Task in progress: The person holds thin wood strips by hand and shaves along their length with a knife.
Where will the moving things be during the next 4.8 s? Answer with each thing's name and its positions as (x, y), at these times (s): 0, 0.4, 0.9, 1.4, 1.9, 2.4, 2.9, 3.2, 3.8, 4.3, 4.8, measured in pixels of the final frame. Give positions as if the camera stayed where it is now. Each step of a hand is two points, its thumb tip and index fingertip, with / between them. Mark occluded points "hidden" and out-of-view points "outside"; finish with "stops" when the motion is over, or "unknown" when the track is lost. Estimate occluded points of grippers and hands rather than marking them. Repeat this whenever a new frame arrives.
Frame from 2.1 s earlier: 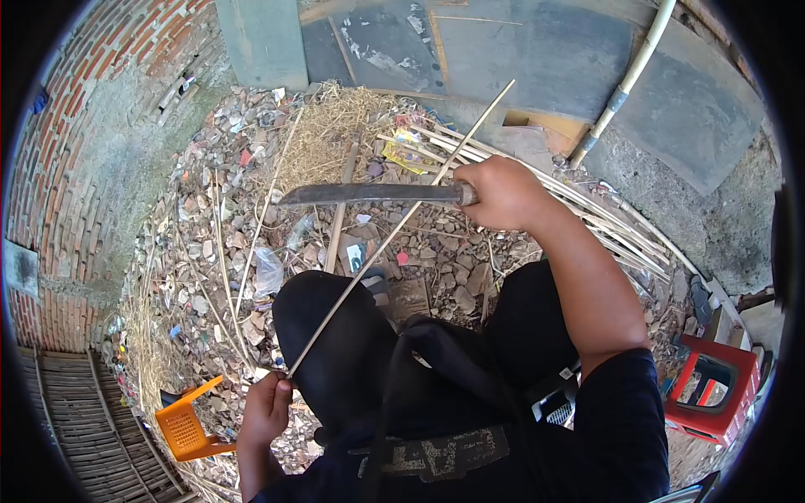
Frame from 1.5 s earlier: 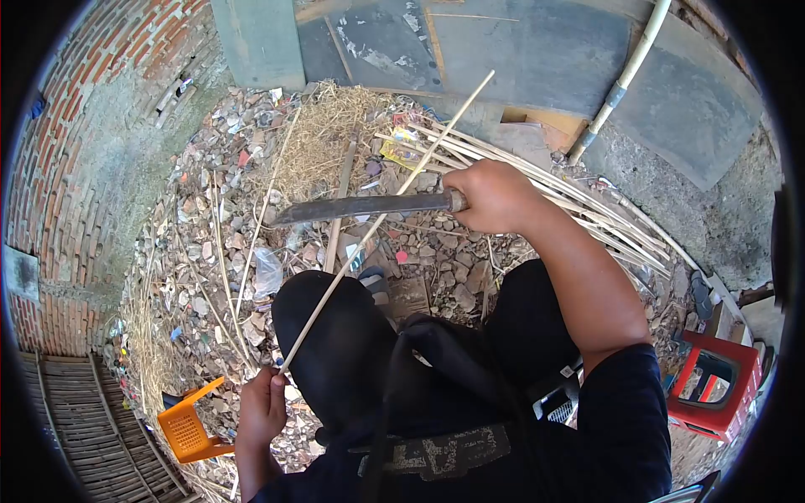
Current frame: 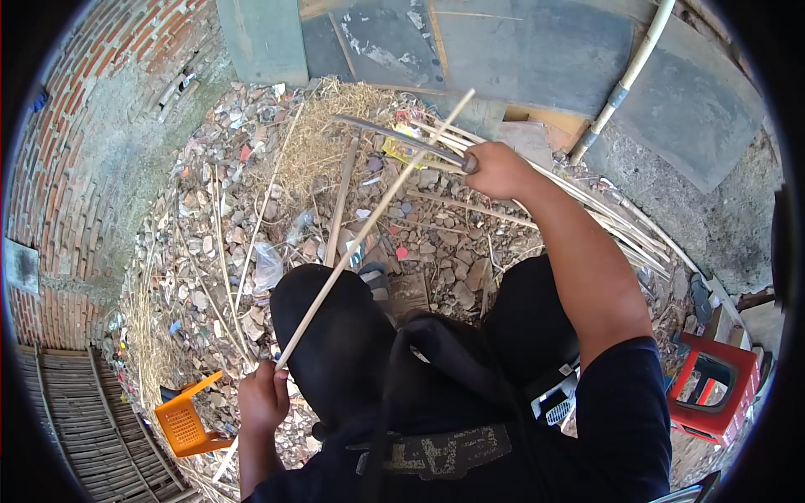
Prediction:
machete: (405, 138) (409, 138) (437, 135) (443, 138) (428, 137) (386, 170) (370, 205) (384, 172) (396, 161) (394, 166) (386, 168)
left hand: (282, 369)/(274, 376) (283, 367)/(273, 373) (282, 369)/(273, 375) (279, 369)/(270, 374) (279, 368)/(271, 374) (278, 368)/(272, 380) (282, 374)/(283, 395) (286, 376)/(282, 391) (288, 373)/(278, 380) stops
right hand: (469, 184)/(468, 173) (470, 187)/(470, 174) (469, 175)/(477, 164) (477, 174)/(480, 163) (472, 183)/(475, 166) (465, 199)/(465, 185) (458, 213)/(455, 197) (460, 202)/(464, 190) (469, 197)/(471, 184) stops

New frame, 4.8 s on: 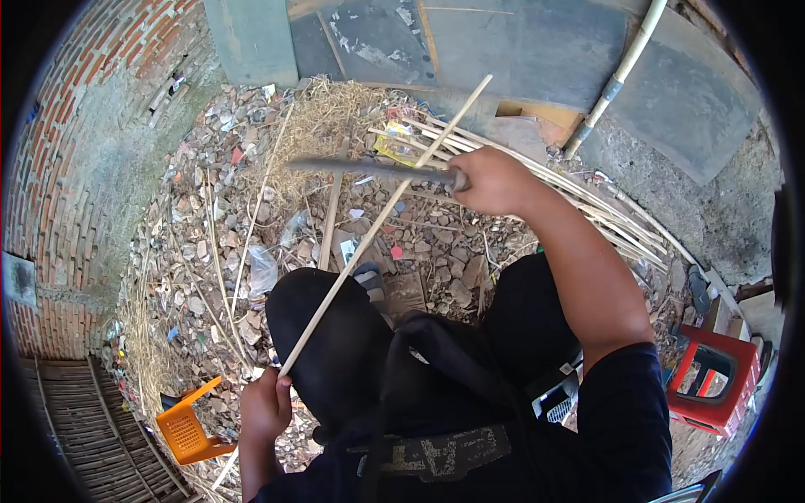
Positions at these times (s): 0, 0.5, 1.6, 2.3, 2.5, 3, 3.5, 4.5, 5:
machete: (377, 169) (373, 184) (405, 127) (375, 181) (411, 130) (402, 135) (361, 194) (359, 202) (407, 126)
thin bamboo strip: (371, 233) (377, 233) (363, 231) (371, 231) (366, 238) (368, 231) (366, 231) (358, 223) (350, 225)
right hand: (462, 195)/(462, 184) (463, 201)/(464, 186) (479, 167)/(473, 156) (460, 193)/(464, 181) (474, 176)/(477, 165) (472, 176)/(474, 163) (454, 209)/(447, 197) (450, 206)/(447, 197) (470, 168)/(473, 158)

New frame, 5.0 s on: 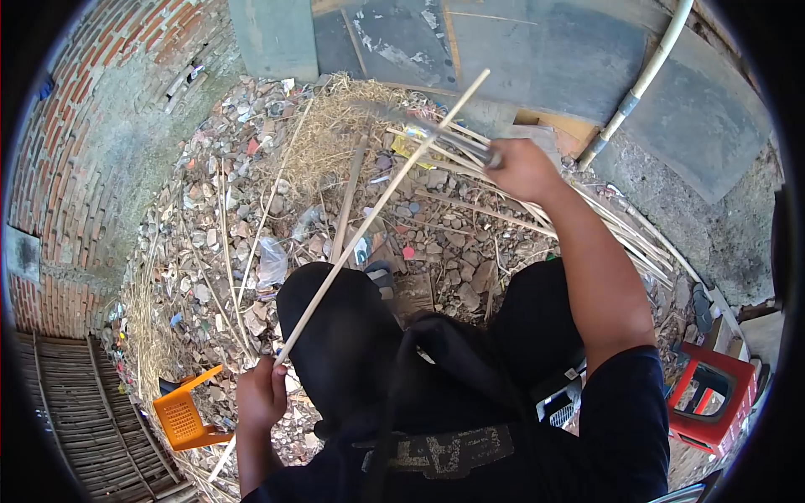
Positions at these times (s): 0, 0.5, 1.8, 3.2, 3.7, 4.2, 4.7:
machete: (430, 128) (465, 97) (460, 116) (466, 129) (462, 121) (410, 131) (381, 187)
thin bamboo strip: (367, 221) (238, 186) (225, 252) stops
wide bamboo slat: (347, 201) (347, 201) (347, 201) (344, 217) (311, 226) (268, 181) (399, 201)
left hand: (281, 364)/(276, 372) (216, 315)/(218, 325) (269, 311)/(246, 304) (339, 325)/(333, 327) (292, 338)/(291, 339) (272, 358)/(263, 363) (316, 379)/(292, 377)
right hand: (489, 173)/(493, 163) (503, 159)/(516, 149) (498, 173)/(511, 165) (497, 175)/(516, 174) (500, 174)/(512, 163) (476, 179)/(482, 167) (468, 210)/(470, 195)

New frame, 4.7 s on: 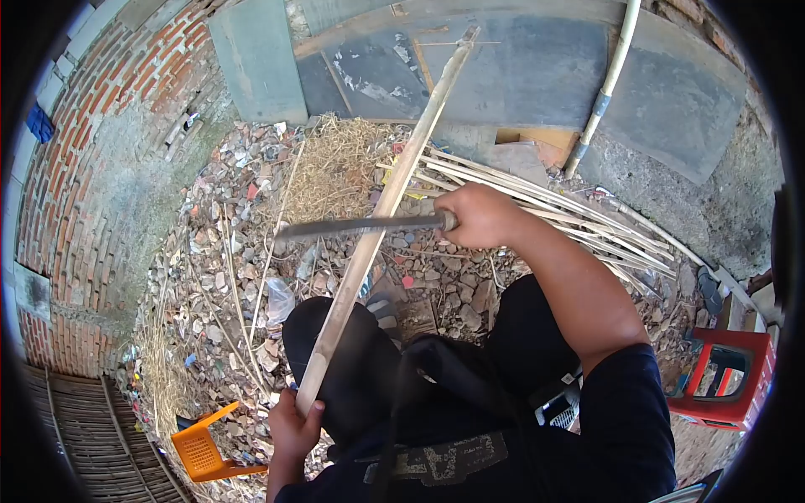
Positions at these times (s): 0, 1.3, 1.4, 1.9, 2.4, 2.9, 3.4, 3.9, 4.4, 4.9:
machete: (365, 224) (356, 227) (350, 267) (355, 272) (363, 238) (369, 203) (403, 149) (380, 180) (396, 163) (377, 217)
wide bamboo slat: (372, 236) (348, 242) (351, 243) (363, 244) (366, 244) (355, 240) (359, 239) (367, 236) (385, 237) (382, 236)
left hand: (323, 402)/(301, 403) (323, 398)/(302, 403) (322, 398)/(301, 402) (318, 402)/(303, 405) (321, 404)/(300, 405) (318, 401)/(299, 403) (315, 410)/(301, 413) (319, 413)/(301, 412) stops
right hand: (446, 236)/(447, 222) (444, 227)/(438, 216) (435, 248)/(427, 236) (442, 241)/(433, 232) (448, 233)/(440, 226) (449, 210)/(443, 200) (467, 189)/(466, 179) (462, 206)/(456, 199) (474, 194)/(472, 180) (459, 208)/(461, 193)

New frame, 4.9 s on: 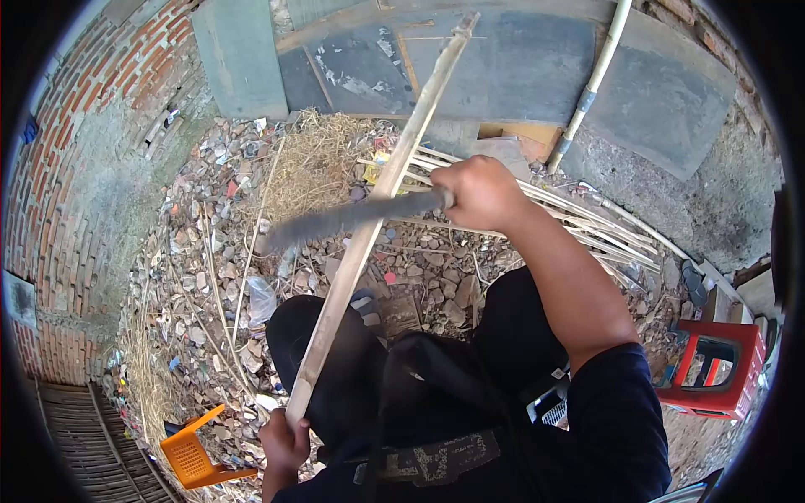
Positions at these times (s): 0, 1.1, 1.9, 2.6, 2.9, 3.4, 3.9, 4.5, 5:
machete: (360, 213) (368, 186) (387, 159) (434, 121) (408, 159) (391, 177) (344, 228) (357, 199) (347, 217)
wide bamboo slat: (366, 231) (374, 239) (364, 246) (374, 262) (347, 249) (340, 244) (349, 208) (353, 231) (356, 233)
left hand: (305, 420)/(289, 420) (291, 434)/(275, 430) (294, 416)/(271, 417) (281, 432)/(265, 436) (266, 428)/(257, 434) (258, 424)/(256, 438) (301, 397)/(290, 406) (310, 392)/(290, 406) (311, 392)/(290, 406)
right hand: (444, 203)/(446, 188) (457, 193)/(450, 178) (472, 184)/(463, 166) (504, 170)/(498, 161) (493, 178)/(486, 166) (482, 186)/(475, 175) (443, 222)/(433, 209) (437, 215)/(432, 205) (434, 225)/(428, 215)

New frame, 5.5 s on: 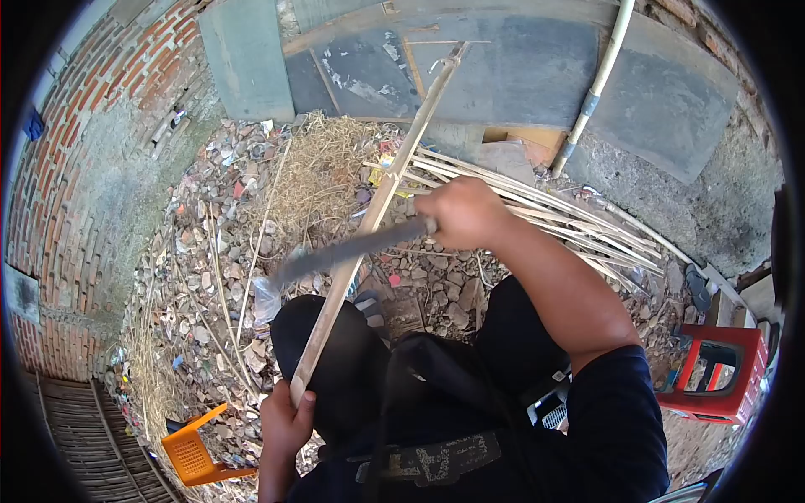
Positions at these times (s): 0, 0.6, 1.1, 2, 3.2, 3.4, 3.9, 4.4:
machete: (355, 248) (368, 176) (377, 174) (357, 217) (368, 178) (350, 247) stops
wide bamboo slat: (369, 226) (360, 237) (355, 228) (377, 235) (347, 226) (378, 226) (384, 224) (369, 222)
left hand: (314, 390)/(295, 402) (299, 390)/(291, 405) (295, 390)/(292, 409) (294, 401)/(292, 418) (287, 403)/(287, 420) (301, 399)/(296, 415) stops
right hand: (440, 230)/(431, 219) (446, 208)/(438, 197) (453, 192)/(449, 181) (450, 200)/(444, 190) (457, 199)/(450, 188) (442, 227)/(434, 216) (446, 212)/(441, 208) (443, 216)/(436, 208)

